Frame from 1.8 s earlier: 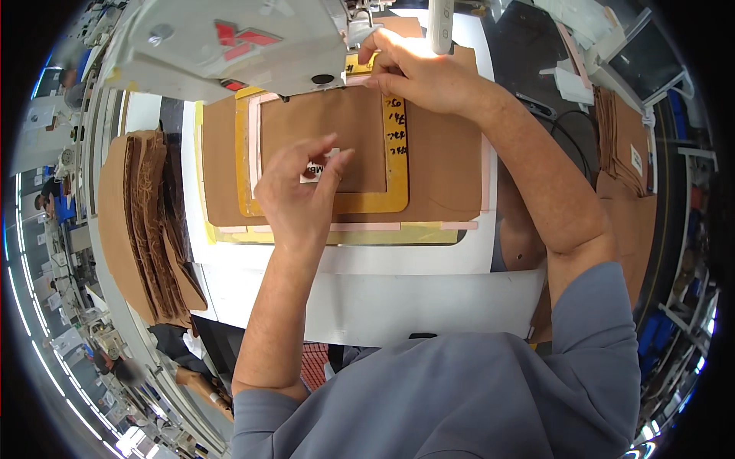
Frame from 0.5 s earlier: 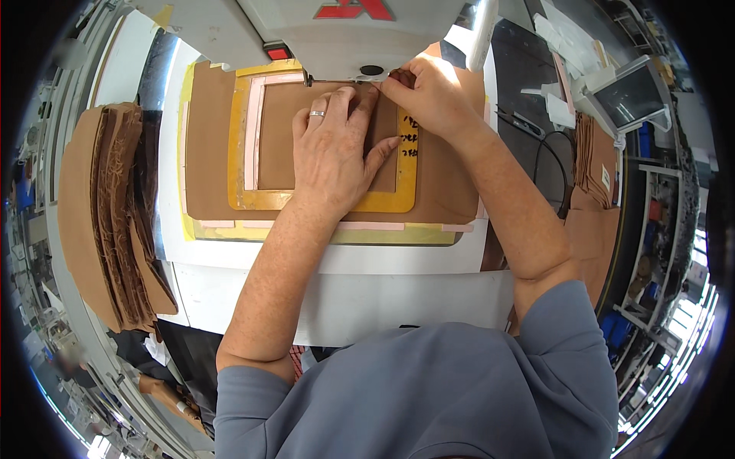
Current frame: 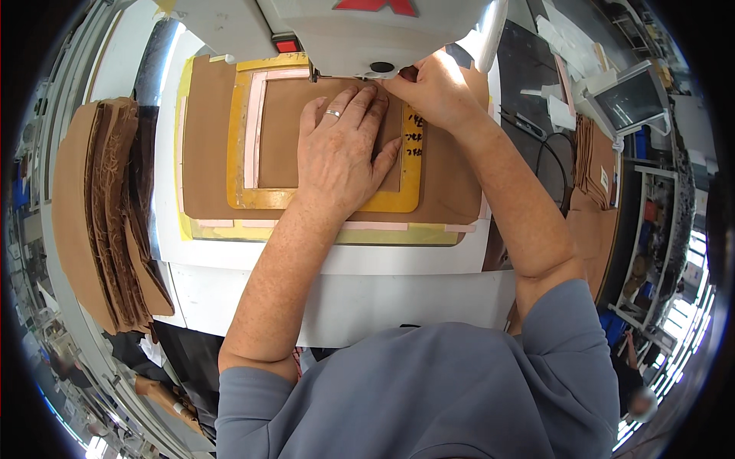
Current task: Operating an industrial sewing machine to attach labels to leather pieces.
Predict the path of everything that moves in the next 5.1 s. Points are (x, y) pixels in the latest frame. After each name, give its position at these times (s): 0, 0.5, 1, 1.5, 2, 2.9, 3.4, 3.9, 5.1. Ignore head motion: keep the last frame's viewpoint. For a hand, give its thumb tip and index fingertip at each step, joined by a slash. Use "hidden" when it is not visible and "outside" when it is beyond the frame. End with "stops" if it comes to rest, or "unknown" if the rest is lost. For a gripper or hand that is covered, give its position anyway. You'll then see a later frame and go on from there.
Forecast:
metal thread snips: (526, 124) (526, 124) (526, 124) (518, 123) (388, 95) (388, 90) (382, 115) (385, 97) (411, 129)
left hand: (393, 139)/(382, 97) (355, 114)/(346, 103) (312, 170)/(302, 149) (293, 211)/(279, 189) (294, 208)/(286, 190) (302, 214)/(299, 190) (304, 209)/(301, 186) (349, 104)/(343, 86) (334, 114)/(335, 111)
right hand: (378, 77)/(382, 72) (378, 81)/(383, 73) (447, 118)/(451, 98) (528, 133)/(525, 124) (387, 107)/(401, 99) (388, 100)/(403, 99) (386, 119)/(399, 112) (384, 108)/(405, 107) (410, 140)/(420, 130)

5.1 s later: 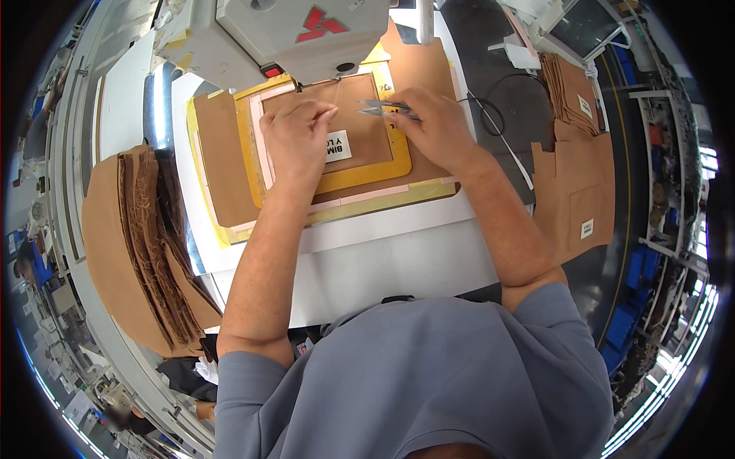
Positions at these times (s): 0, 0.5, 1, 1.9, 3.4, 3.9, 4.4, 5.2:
metal thread snips: (387, 108) (514, 103) (526, 116) stops
left hand: (324, 113)/(324, 111) (254, 121)/(260, 127) (264, 119)/(259, 119) (260, 143)/(258, 141) (251, 133)/(248, 129) (246, 148)/(240, 134) (291, 145)/(258, 114) (296, 147)/(254, 122)
right hand: (391, 117)/(397, 107) (511, 112)/(516, 98) (567, 75)/(584, 67) (564, 49)/(583, 42) (570, 68)/(575, 72) (560, 57)/(570, 50) (566, 51)/(581, 45) (569, 45)/(584, 43)

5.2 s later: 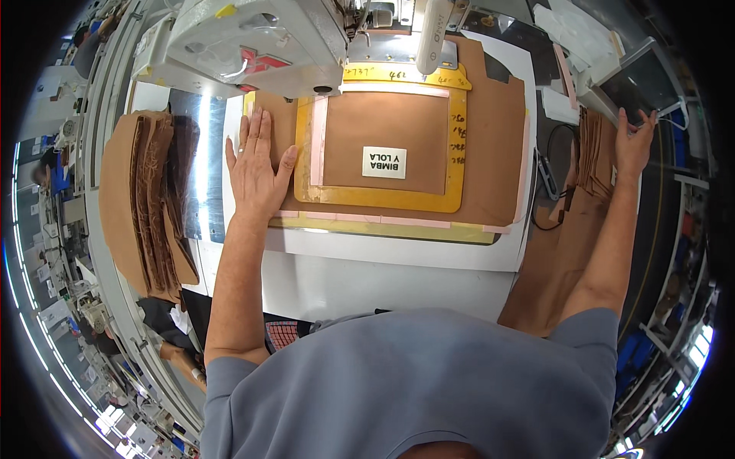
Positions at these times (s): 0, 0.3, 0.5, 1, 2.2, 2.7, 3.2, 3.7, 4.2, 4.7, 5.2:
left hand: (296, 147)/(265, 113) (301, 151)/(270, 110) (315, 154)/(291, 111) (315, 152)/(283, 112) (297, 153)/(272, 115) (296, 151)/(268, 115) (299, 154)/(271, 118) (341, 140)/(321, 103) (338, 143)/(299, 100) (345, 143)/(339, 105) (345, 142)/(336, 102)
right hand: (621, 108)/(639, 110) (622, 108)/(640, 112) (622, 107)/(640, 110) (621, 106)/(641, 111) (612, 109)/(632, 110) (615, 102)/(634, 106) (615, 105)/(634, 108) (521, 109)/(527, 103) (362, 140)/(358, 109) (352, 128)/(351, 112) (356, 137)/(353, 115)

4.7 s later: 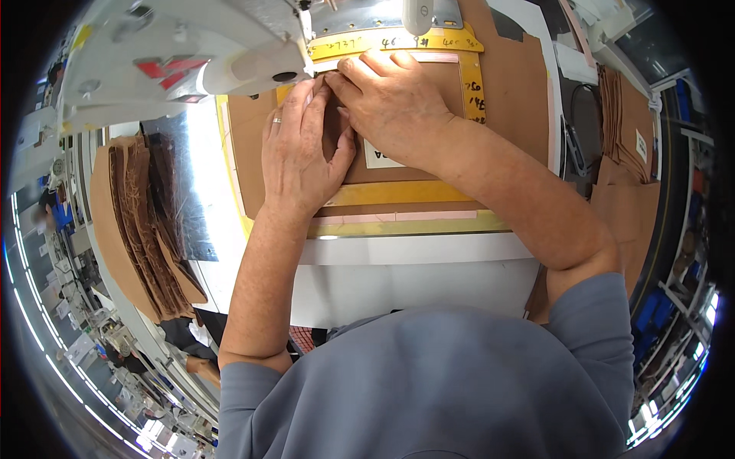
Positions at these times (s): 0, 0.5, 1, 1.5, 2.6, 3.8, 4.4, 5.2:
left hand: (344, 128)/(329, 84) (344, 127)/(325, 81) (344, 133)/(339, 87) (351, 131)/(343, 89) (347, 138)/(331, 93) (318, 135)/(289, 84) (324, 138)/(290, 82) (302, 139)/(261, 92)
right hand: (349, 108)/(346, 90) (356, 119)/(349, 93) (403, 125)/(407, 80) (416, 123)/(418, 77) (412, 123)/(413, 76) (380, 123)/(383, 73) (362, 124)/(364, 76) (350, 128)/(357, 85)

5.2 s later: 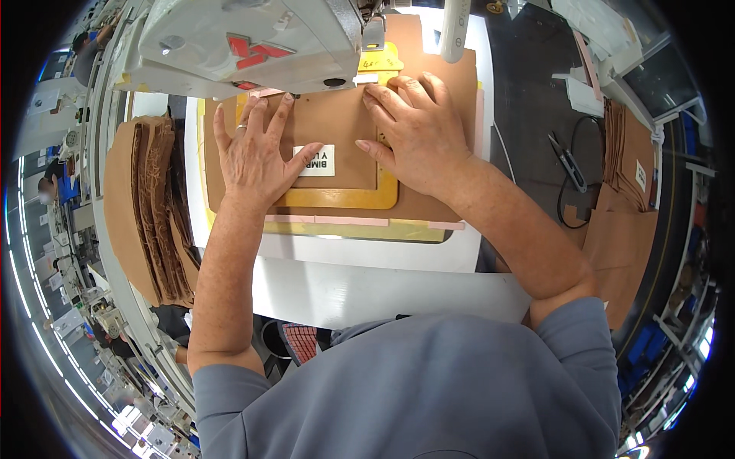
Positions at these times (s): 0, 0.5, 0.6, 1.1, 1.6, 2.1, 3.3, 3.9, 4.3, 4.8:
left hand: (320, 147)/(287, 98) (301, 143)/(276, 98) (300, 141)/(276, 97) (316, 138)/(312, 107) (347, 135)/(352, 101) (352, 135)/(355, 95) (365, 139)/(363, 95) (365, 137)/(363, 100) stops
right hand: (364, 140)/(375, 103) (354, 145)/(361, 110) (354, 146)/(361, 111) (359, 144)/(362, 109) (365, 147)/(362, 108) (368, 150)/(363, 112) (369, 188)/(366, 173) (378, 183)/(368, 175) (377, 182)/(368, 174) (374, 187)/(364, 179)

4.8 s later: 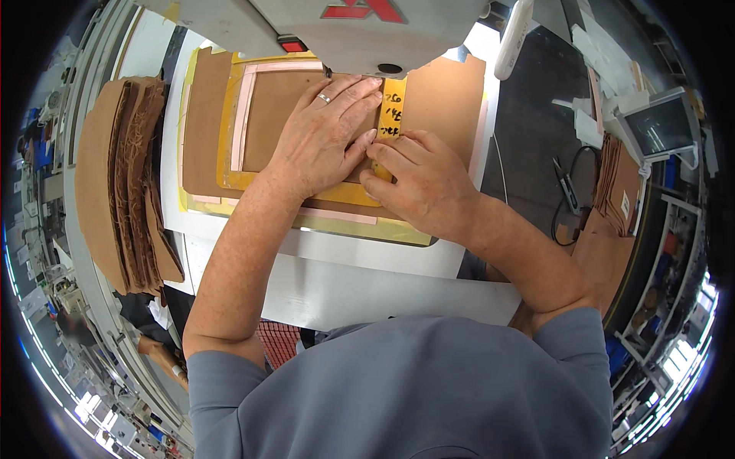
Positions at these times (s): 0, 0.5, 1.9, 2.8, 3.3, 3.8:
left hand: (374, 134)/(380, 96) (369, 130)/(376, 96) (364, 128)/(376, 89) (367, 116)/(377, 97) (365, 135)/(367, 118) (365, 123)/(369, 98)
right hand: (382, 185)/(374, 176) (382, 185)/(376, 176) (380, 179)/(376, 172) (391, 148)/(383, 132) (389, 138)/(394, 117) (394, 120)/(399, 95)

